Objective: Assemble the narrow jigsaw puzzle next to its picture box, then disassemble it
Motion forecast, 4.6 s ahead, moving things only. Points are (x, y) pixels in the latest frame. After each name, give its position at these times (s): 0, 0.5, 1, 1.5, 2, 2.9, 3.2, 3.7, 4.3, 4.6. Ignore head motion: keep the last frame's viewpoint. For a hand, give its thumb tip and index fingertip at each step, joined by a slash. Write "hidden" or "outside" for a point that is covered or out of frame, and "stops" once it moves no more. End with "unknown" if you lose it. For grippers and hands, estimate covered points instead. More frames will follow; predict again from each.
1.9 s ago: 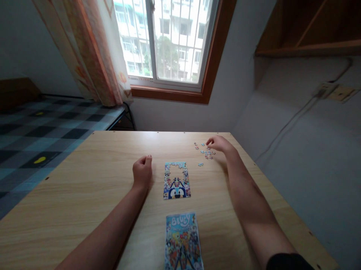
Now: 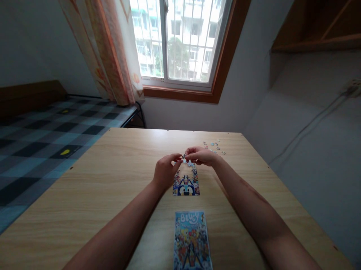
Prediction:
small light blue jigsaw piece: (184, 156) (184, 155) (185, 162) (186, 162) (187, 163) hidden hidden hidden hidden hidden
small blue and white jigsaw piece: (212, 151) (212, 151) (212, 151) (212, 151) (212, 151) (212, 151) (212, 151) (212, 151) (211, 151) (200, 155)
left hand: (181, 161)/(182, 158) (180, 158)/(182, 157) (182, 161)/(184, 161) (182, 164)/(185, 163) (184, 164)/(187, 164) (180, 163)/(185, 165) (174, 157)/(179, 157) (170, 151)/(170, 150) (166, 150)/(166, 147) (174, 155)/(172, 147)
right hand: (185, 160)/(187, 158) (187, 159)/(187, 156) (188, 160)/(189, 160) (188, 163)/(188, 163) (190, 165)/(188, 164) (216, 143)/(214, 142) (218, 150)/(215, 148) (216, 150)/(214, 148) (214, 153)/(211, 151) (200, 155)/(198, 153)

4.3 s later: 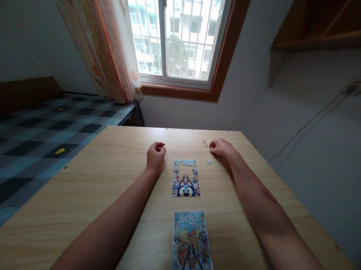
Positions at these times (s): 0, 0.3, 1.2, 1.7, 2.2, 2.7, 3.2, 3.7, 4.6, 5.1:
small blue and white jigsaw piece: (210, 149) (199, 153) (180, 163) (180, 163) hidden hidden hidden hidden hidden hidden
small sky blue jigsaw piece: (210, 163) (210, 163) (210, 163) (210, 163) (210, 163) (210, 163) (210, 163) (208, 162) (179, 166) (179, 166)
left hand: (164, 149)/(165, 146) (173, 153)/(171, 145) (176, 158)/(173, 147) (177, 158)/(173, 148) (179, 158)/(174, 148) (172, 150)/(171, 148) (163, 144)/(163, 146) (163, 144)/(163, 146) (175, 165)/(176, 153) (175, 165)/(177, 154)
right hand: (213, 152)/(210, 149) (199, 154)/(198, 152) (180, 163)/(181, 162) (182, 161)/(181, 161) (218, 131)/(218, 133) (226, 142)/(225, 142) (219, 152)/(217, 151) (213, 164)/(209, 163) (181, 167)/(179, 167) (181, 166)/(179, 166)

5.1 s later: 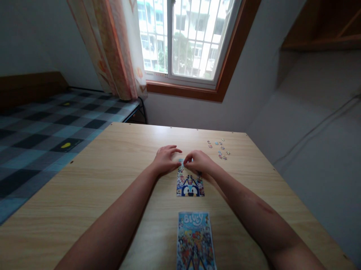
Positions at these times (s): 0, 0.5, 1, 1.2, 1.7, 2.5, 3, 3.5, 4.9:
small pale blue jigsaw piece: (217, 143) (217, 143) (217, 143) (217, 143) (217, 142) (201, 154) (189, 164) (189, 164) hidden
left hand: (179, 163)/(181, 153) (180, 162)/(181, 153) (184, 159)/(181, 149) (184, 162)/(181, 150) (179, 151)/(178, 147) (183, 160)/(184, 150) (183, 162)/(184, 151) (183, 161)/(184, 152) (183, 153)/(181, 148)
right hand: (185, 165)/(183, 165) (184, 162)/(185, 162) (228, 143)/(227, 142) (224, 151)/(222, 148) (218, 143)/(217, 141) (202, 156)/(201, 154) (190, 165)/(188, 165) (190, 166)/(188, 165) (221, 154)/(219, 153)

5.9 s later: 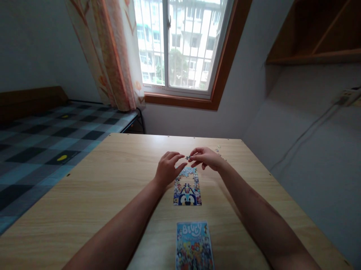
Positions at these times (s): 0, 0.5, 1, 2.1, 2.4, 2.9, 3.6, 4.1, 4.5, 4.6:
small blue patterned jigsaw piece: (188, 158) (186, 159) (188, 157) (186, 161) (186, 162) (194, 171) (191, 173) hidden hidden hidden
left hand: (186, 162)/(185, 157) (185, 161)/(184, 159) (187, 164)/(186, 160) (184, 161)/(183, 162) (184, 161)/(184, 162) (185, 167)/(186, 159) (184, 171)/(185, 158) (183, 165)/(184, 159) (171, 152)/(172, 154) (170, 151)/(171, 154)
right hand: (190, 158)/(191, 157) (188, 161)/(188, 158) (188, 160)/(188, 159) (189, 161)/(189, 160) (188, 164)/(187, 162) (195, 171)/(193, 173) (195, 175)/(191, 177) (206, 172)/(200, 171) (234, 144)/(232, 141) (235, 152)/(233, 150)

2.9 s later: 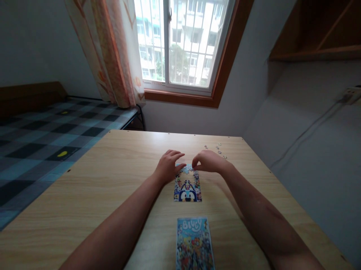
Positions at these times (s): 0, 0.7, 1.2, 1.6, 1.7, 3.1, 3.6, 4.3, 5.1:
small yellowish jigsaw piece: (221, 143) (221, 143) (221, 143) (221, 143) (221, 143) (223, 143) (222, 145) (183, 173) (182, 172)
left hand: (184, 164)/(185, 156) (184, 168)/(185, 155) (183, 162)/(183, 156) (170, 148)/(171, 150) (170, 148)/(171, 150) (169, 149)/(169, 157) (174, 153)/(173, 159) (178, 170)/(180, 161) (178, 171)/(180, 162)
right hand: (195, 168)/(192, 169) (194, 172)/(191, 174) (206, 168)/(200, 168) (235, 141)/(232, 138) (235, 149)/(233, 147) (222, 147)/(223, 145) (220, 148)/(221, 146) (184, 176)/(183, 175) (182, 174)/(182, 173)

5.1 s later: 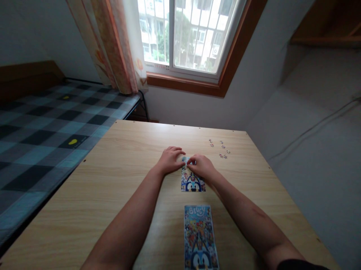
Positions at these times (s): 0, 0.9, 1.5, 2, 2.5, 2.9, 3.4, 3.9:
small multicolored jigsaw piece: (228, 152) (228, 152) (230, 152) (217, 155) (199, 164) stops
left hand: (184, 163)/(185, 155) (184, 154)/(183, 147) (169, 141)/(173, 145) (186, 157)/(187, 151) (186, 163)/(188, 152) stops
right hand: (188, 166)/(187, 165) (234, 151)/(233, 150) (229, 152)/(228, 150) (217, 155)/(216, 153) (199, 165)/(198, 162) (198, 166)/(198, 163) (196, 167)/(198, 163) (196, 168)/(198, 166)

